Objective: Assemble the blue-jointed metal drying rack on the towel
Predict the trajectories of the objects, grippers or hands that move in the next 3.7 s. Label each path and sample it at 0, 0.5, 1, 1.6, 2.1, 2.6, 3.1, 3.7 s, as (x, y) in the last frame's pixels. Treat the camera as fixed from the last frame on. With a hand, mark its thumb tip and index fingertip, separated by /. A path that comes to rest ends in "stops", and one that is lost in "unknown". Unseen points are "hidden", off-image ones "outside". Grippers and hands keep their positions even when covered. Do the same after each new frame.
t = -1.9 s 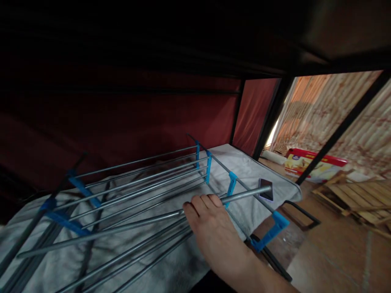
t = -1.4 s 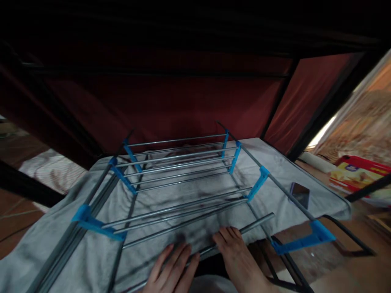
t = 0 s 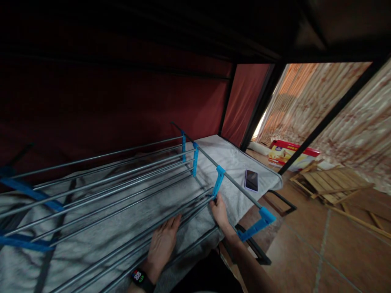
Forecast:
left hand: (169, 230)/(181, 217) (172, 226)/(180, 214) (173, 226)/(180, 214) (171, 240)/(183, 223) (175, 216)/(186, 201) (176, 218)/(187, 203) stops
right hand: (211, 201)/(211, 194) (212, 196)/(211, 194) (213, 197)/(212, 193) (213, 199)/(213, 191) (215, 192)/(214, 184) (215, 192)/(213, 187) stops

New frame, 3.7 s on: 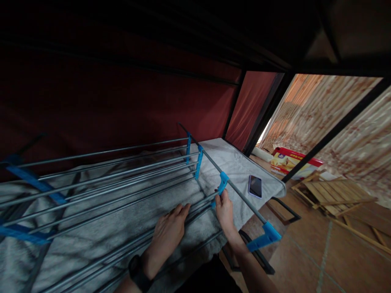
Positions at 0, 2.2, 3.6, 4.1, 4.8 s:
silver metal rod: (156, 239) (160, 252) (154, 252) (155, 250) (152, 254)
metal drying rack with blue joints: (145, 208) (155, 206) stops
left hand: (180, 216)/(190, 205) outside outside outside outside
right hand: (218, 196)/(217, 193) (219, 204)/(226, 190) (174, 241)/(160, 244) (173, 243)/(162, 243) outside

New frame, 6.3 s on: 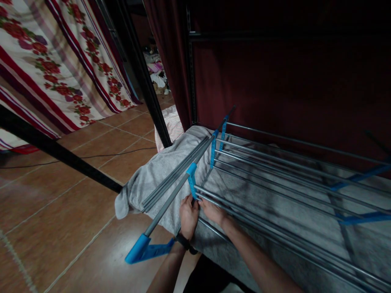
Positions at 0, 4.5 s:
silver metal rod: (258, 233) (248, 221)
metal drying rack with blue joints: (268, 194) (257, 194)
right hand: (200, 201)/(197, 199) outside/(332, 281)

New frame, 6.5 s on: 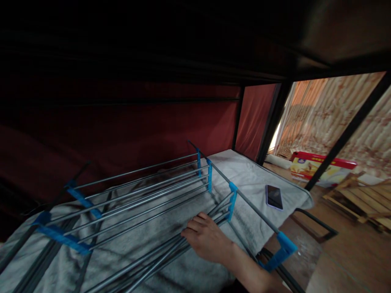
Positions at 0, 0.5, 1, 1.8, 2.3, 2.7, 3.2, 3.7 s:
silver metal rod: (178, 244) (179, 243) (174, 242) (155, 254) (157, 252) (174, 208) (159, 234) (160, 233)
metal drying rack with blue joints: (162, 221) (162, 221) (162, 221) (156, 229) (157, 228) (160, 225) (158, 229) (157, 229)
right hand: (187, 237)/(186, 239) (187, 237)/(183, 235) (184, 242)/(153, 252) (186, 239)/(156, 251) (159, 251)/(137, 267) (180, 210)/(165, 212) (164, 234)/(152, 233) (164, 235)/(153, 234)

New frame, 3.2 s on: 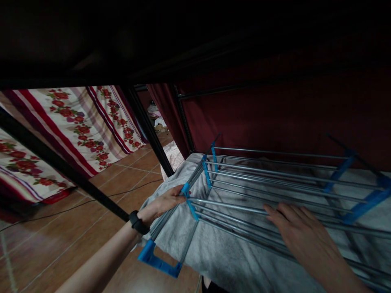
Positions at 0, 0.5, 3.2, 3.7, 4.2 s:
silver metal rod: (272, 214) (271, 214) (283, 219) (283, 213) (284, 215)
metal drying rack with blue joints: (264, 208) (263, 207) (280, 202) stops
left hand: (189, 201)/(193, 195) (188, 202)/(192, 196) outside outside outside
right hand: (277, 219)/(264, 208) (276, 219)/(263, 209) (284, 249)/(274, 228) outside outside

